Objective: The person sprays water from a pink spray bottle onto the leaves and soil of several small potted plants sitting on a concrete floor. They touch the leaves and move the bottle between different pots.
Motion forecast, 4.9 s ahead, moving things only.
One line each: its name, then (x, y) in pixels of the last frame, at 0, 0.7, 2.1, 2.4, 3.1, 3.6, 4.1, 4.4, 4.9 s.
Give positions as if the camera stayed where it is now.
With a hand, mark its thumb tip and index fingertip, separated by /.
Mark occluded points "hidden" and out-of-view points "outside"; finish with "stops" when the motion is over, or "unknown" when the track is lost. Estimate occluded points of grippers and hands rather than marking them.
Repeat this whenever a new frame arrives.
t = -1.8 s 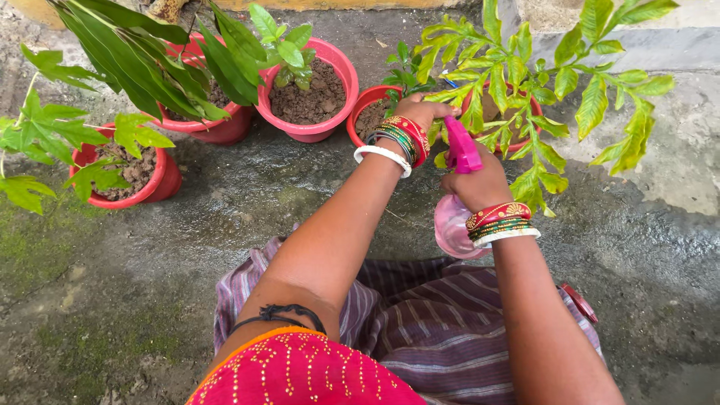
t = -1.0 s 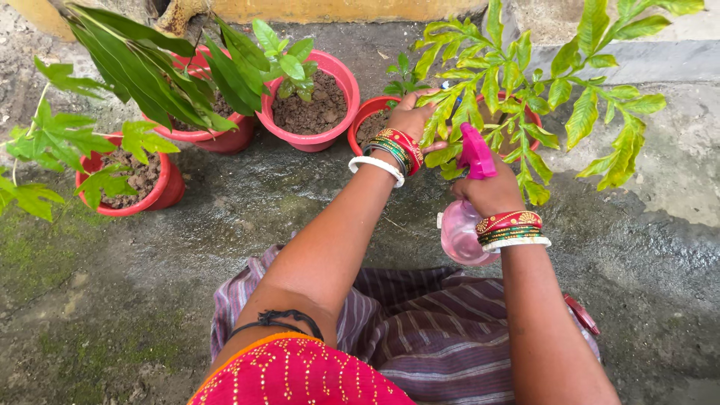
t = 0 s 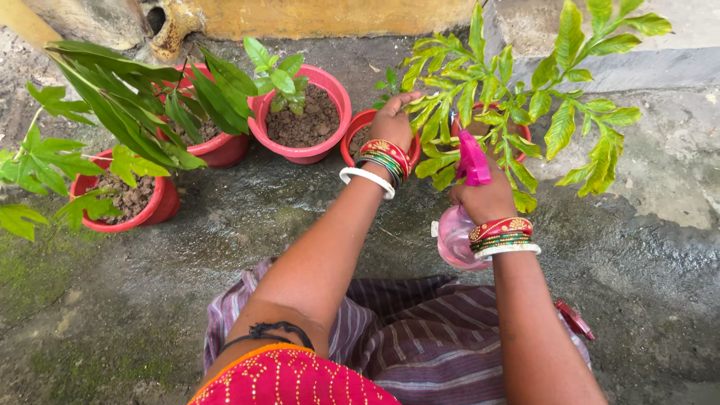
left hand: (406, 110)/(420, 93) (457, 132)/(447, 96) (428, 126)/(426, 122) (425, 133)/(432, 116) (416, 121)/(423, 103) (406, 119)/(416, 89) (451, 123)/(439, 116) (443, 104)/(457, 111) (454, 113)/(452, 113)
right hand: (453, 194)/(463, 170) (459, 185)/(470, 160) (445, 208)/(450, 186) (442, 207)/(447, 181) (442, 206)/(442, 175) (444, 202)/(447, 177) (457, 192)/(467, 161) (458, 191)/(473, 163) (458, 194)/(468, 168)

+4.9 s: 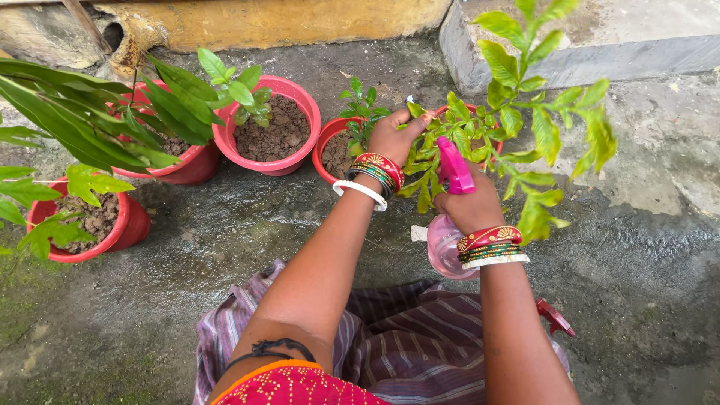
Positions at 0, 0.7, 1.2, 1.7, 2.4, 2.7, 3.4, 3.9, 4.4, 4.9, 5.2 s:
pink spray bottle: (456, 218) (463, 213) (450, 189) (416, 205) (422, 212) (412, 222) (416, 217) (418, 219) (411, 221) (405, 220) (405, 219)
left hand: (429, 119)/(427, 119) (407, 102)/(405, 85) (456, 216)/(438, 132) (427, 211)/(423, 148) (441, 208)/(439, 148) (431, 224)/(434, 170) (450, 216)/(434, 162) (451, 222)/(439, 160) (441, 228)/(432, 173) (429, 228)/(426, 175) (436, 226)/(428, 168)
right hand: (438, 200)/(446, 173) (446, 192)/(457, 171) (445, 137)/(471, 131) (492, 155)/(500, 132) (487, 153)/(500, 151) (464, 144)/(466, 133) (473, 134)/(474, 126) (503, 134)/(476, 125) (471, 136)/(467, 125) (471, 140)/(479, 126) (474, 136)/(473, 130)

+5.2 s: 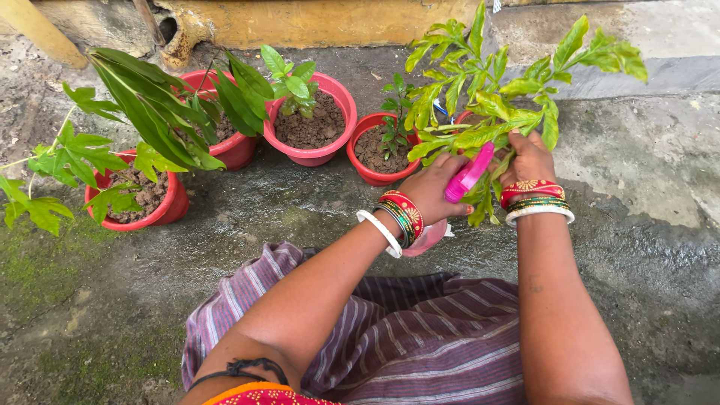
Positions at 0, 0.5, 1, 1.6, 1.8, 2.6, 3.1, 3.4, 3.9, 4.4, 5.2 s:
pink spray bottle: (442, 206) (446, 207) (462, 198) (462, 199) (462, 204) (462, 204) (462, 198) (461, 199) (463, 208) (461, 206) (454, 203)
left hand: (472, 213)/(467, 158) (476, 214)/(471, 160) (494, 200)/(482, 145) (494, 203)/(483, 147) (496, 209)/(487, 152) (492, 213)/(486, 162) (494, 201)/(481, 144) (493, 203)/(479, 148) (492, 218)/(490, 161) (489, 214)/(487, 161) (479, 205)/(469, 156)
right hand: (512, 131)/(512, 126) (537, 131)/(524, 134) (606, 136)/(650, 139) (531, 137)/(546, 133) (530, 134)/(532, 128) (522, 140)/(525, 111) (560, 125)/(595, 103) (538, 139)/(562, 125) (518, 139)/(521, 137) (521, 137)/(531, 130) (500, 159)/(503, 151)

